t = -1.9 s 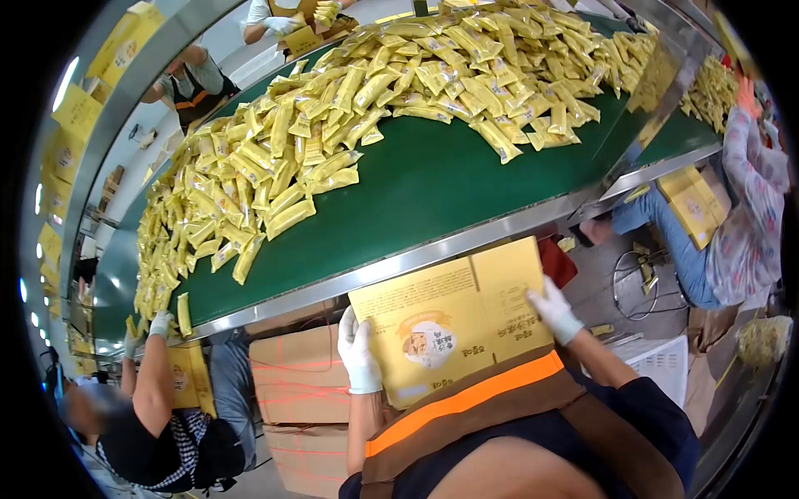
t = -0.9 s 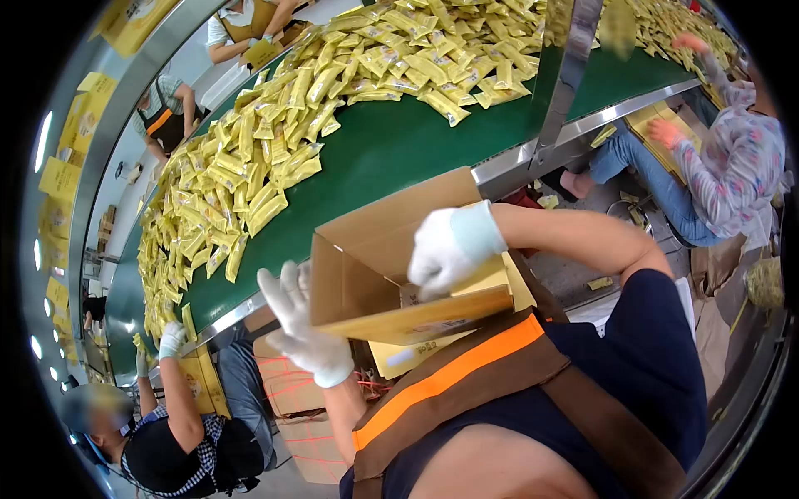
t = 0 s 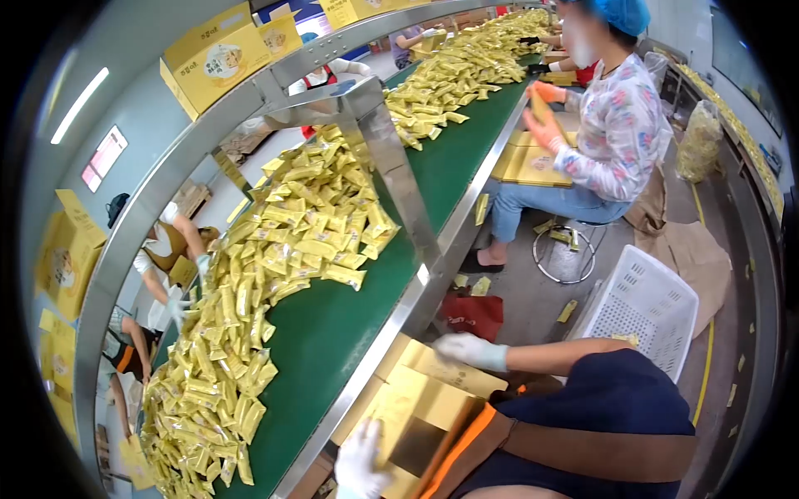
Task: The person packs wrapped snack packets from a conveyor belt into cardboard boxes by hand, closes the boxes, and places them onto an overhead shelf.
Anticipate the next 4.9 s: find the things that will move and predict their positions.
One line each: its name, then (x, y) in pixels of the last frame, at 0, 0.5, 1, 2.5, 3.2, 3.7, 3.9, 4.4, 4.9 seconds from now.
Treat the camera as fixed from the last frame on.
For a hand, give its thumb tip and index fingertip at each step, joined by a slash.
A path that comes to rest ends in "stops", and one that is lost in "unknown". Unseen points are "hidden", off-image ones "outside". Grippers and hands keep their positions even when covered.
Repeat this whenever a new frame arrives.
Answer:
yellow printed cardboard box: (415, 418) (408, 419) (383, 456) (394, 418) stops
bunch of yellow snack packets: hidden hidden hidden hidden hidden hidden hidden (310, 383) (297, 393)
left hand: (390, 467)/(375, 422) (415, 476)/(389, 435) (334, 495)/(327, 477) (296, 429)/(259, 425) (271, 389)/(252, 387) (266, 416)/(243, 414) (244, 411)/(230, 419) (289, 402)/(280, 394) (299, 405)/(288, 385)
right hand: (437, 352)/(432, 353) (440, 374)/(440, 376) (390, 421)/(371, 416) (304, 310)/(291, 289) (286, 283)/(288, 257) (262, 258)/(260, 248) (268, 280)/(270, 259) (336, 342)/(330, 327) (346, 304)/(333, 295)

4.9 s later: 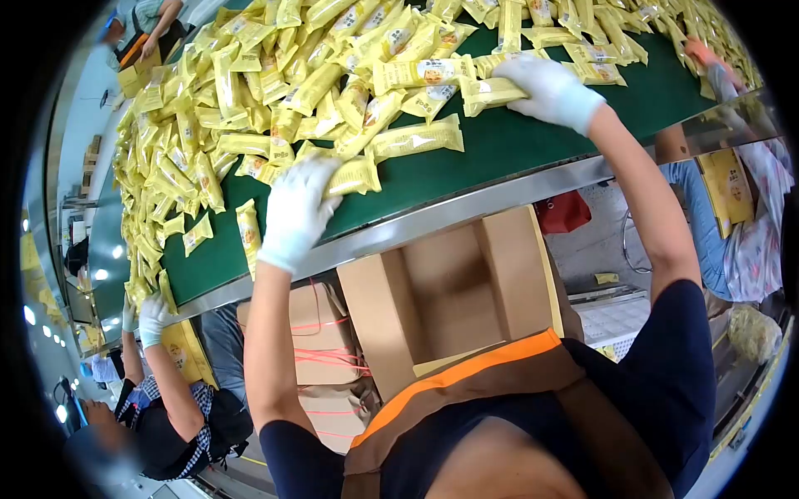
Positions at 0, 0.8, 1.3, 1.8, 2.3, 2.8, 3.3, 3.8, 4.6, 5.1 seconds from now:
bunch of yellow snack packets: (343, 178) (343, 203) (379, 153) (352, 196) (348, 197) (251, 245) (290, 234) (258, 291) (462, 274) (452, 271)
bunch of yellow snack packets: (497, 90) (520, 109) (506, 117) (537, 34) (529, 73) (542, 114) (532, 144) (437, 343) (446, 348) (451, 342)
left hand: (334, 197)/(337, 160) (339, 224)/(330, 190) (376, 184)/(368, 138) (358, 239)/(340, 188) (361, 229)/(336, 172) (252, 243)/(236, 231) (315, 248)/(253, 202) (202, 317)/(235, 249) (451, 311)/(470, 243) (449, 287)/(457, 262)
right hand: (508, 104)/(499, 78) (532, 136)/(535, 95) (524, 151)/(523, 105) (531, 12)/(521, 17) (534, 107)/(538, 49) (546, 146)/(549, 89) (552, 184)/(526, 104) (469, 356)/(423, 339) (443, 353)/(428, 334) (453, 352)/(449, 344)

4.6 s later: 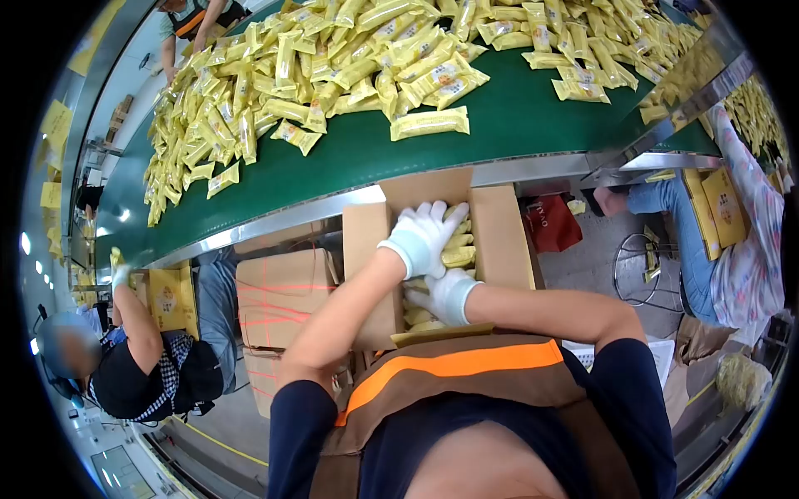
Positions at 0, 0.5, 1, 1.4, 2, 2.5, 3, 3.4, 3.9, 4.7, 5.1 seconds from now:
bunch of yellow snack packets: (427, 312) (432, 313) (441, 284) stops
bunch of yellow snack packets: hidden (428, 122) (444, 117) (401, 122) (409, 119) (415, 126) (424, 129) (424, 136) (411, 122) (383, 79) (384, 105)
bunch of yellow snack packets: hidden hidden (424, 76) (475, 97) (467, 115) (475, 123) (481, 157) (466, 81) (498, 125) (500, 100) (486, 130)
left hand: (435, 266)/(459, 207) (437, 245)/(447, 227) (435, 125)/(450, 98) (395, 136)/(392, 108) (402, 129)/(408, 102) (407, 142)/(406, 111) (417, 144)/(414, 116) (417, 156)/(412, 108) (409, 147)/(400, 102) (390, 97)/(372, 60) (379, 133)/(381, 81)
right hand: (423, 310)/(412, 294) (433, 318)/(431, 314) (406, 73)/(405, 47) (482, 80)/(488, 58) (476, 111)/(479, 108) (491, 140)/(484, 117) (496, 171)/(493, 143) (468, 91)/(477, 77) (504, 145)/(504, 103) (502, 113)/(510, 96) (504, 147)/(492, 109)

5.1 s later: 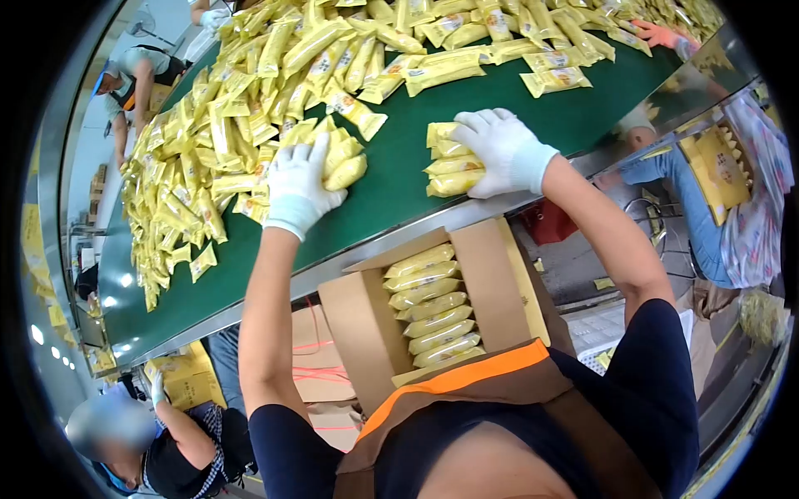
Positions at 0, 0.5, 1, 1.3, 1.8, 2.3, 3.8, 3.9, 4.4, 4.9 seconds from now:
bunch of yellow snack packets: (335, 157) (330, 157) (353, 320) (432, 297) (423, 280) (423, 280) (423, 280) (423, 280) (423, 280) hidden
bunch of yellow snack packets: (456, 160) (459, 162) (432, 333) (434, 366) (442, 335) (442, 335) (442, 335) (442, 335) (442, 335) hidden
bunch of yellow snack packets: hidden hidden hidden hidden hidden (327, 188) (334, 200) (333, 200) (278, 286) (429, 288)
bunch of yellow snack packets: hidden hidden hidden hidden hidden (439, 158) (429, 155) (429, 155) (447, 238) (429, 367)
left hand: (337, 194)/(322, 134) (338, 195)/(320, 126) (341, 381)/(370, 286) (428, 330)/(437, 266) (383, 253)/(381, 201) (334, 217)/(309, 164) (340, 226)/(324, 186) (343, 228)/(324, 183) (241, 300)/(276, 260) (421, 313)/(434, 274)
right hand: (479, 180)/(457, 136) (480, 188)/(449, 129) (437, 337)/(402, 324) (455, 378)/(421, 358) (431, 118)/(416, 90) (461, 159)/(440, 140) (447, 184)/(421, 119) (442, 185)/(421, 121) (436, 259)/(414, 211) (451, 379)/(414, 352)

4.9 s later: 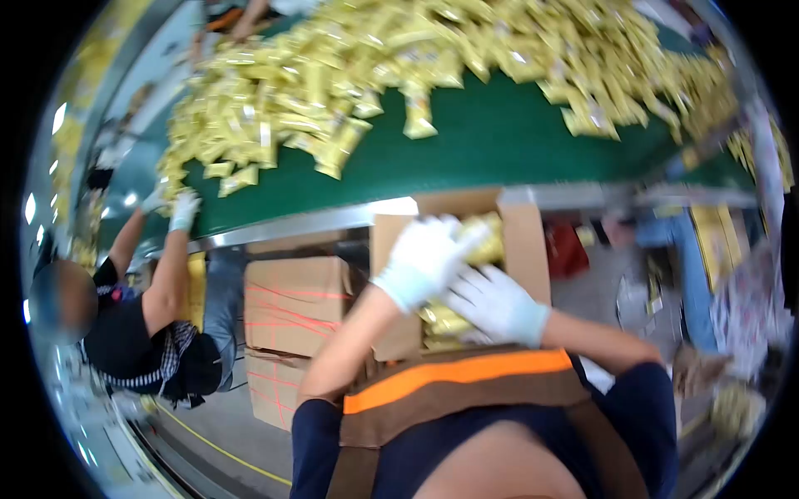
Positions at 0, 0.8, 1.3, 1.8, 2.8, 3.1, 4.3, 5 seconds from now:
yellow printed cardboard box: (459, 274) (379, 191) hidden hidden hidden hidden hidden hidden
yellow printed cardboard box: hidden (408, 387) (406, 264) (439, 269) (557, 315) (577, 339) (446, 303) (474, 288)
bunch of yellow snack packets: (472, 240) (419, 141) hidden hidden hidden hidden hidden hidden
bunch of yellow snack packets: (449, 314) (361, 255) hidden hidden hidden hidden hidden hidden
left hand: (458, 262)/(480, 228) (360, 256)/(367, 241) (404, 274)/(387, 248) (389, 274)/(371, 255) (373, 250)/(367, 220) (353, 279)/(333, 209) (393, 253)/(403, 223) (424, 267)/(412, 231)
right hand: (464, 334)/(443, 292) (542, 227)/(537, 194) unknown

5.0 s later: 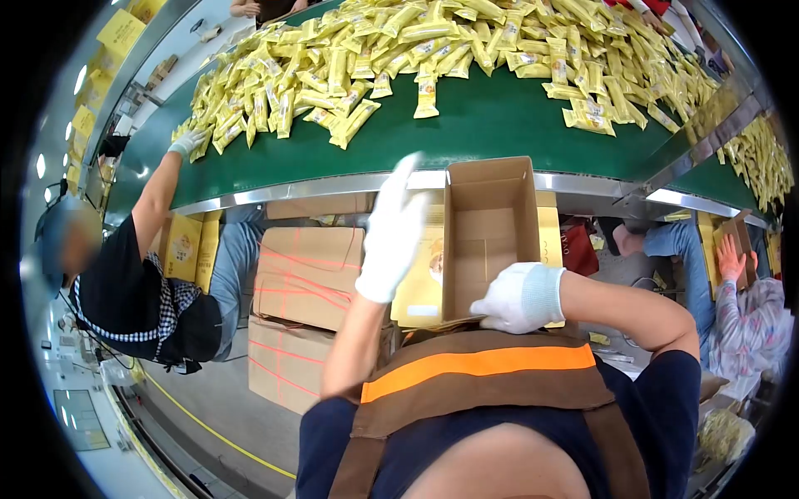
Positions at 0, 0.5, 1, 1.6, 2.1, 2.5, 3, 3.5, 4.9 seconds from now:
yellow printed cardboard box: (489, 243) (488, 244) (488, 217) stops
bunch of yellow snack packets: hidden hidden hidden hidden (413, 160) (413, 160) (413, 160) (403, 153) (398, 114)
left hand: (445, 217)/(436, 185) (455, 252)/(438, 199) (346, 140)/(321, 123) (402, 74)/(389, 69) (384, 145)/(372, 119) (439, 184)/(419, 143) (422, 150)/(396, 110) (422, 142)/(429, 115) (414, 124)/(402, 96)
right hand: (493, 323)/(487, 312) (520, 273)/(534, 224) (495, 26)/(496, 21) (453, 85)/(454, 71) (565, 58)/(567, 50) (524, 82)/(524, 75) (534, 58)/(533, 56) (370, 66)/(361, 57) (507, 71)/(508, 56)

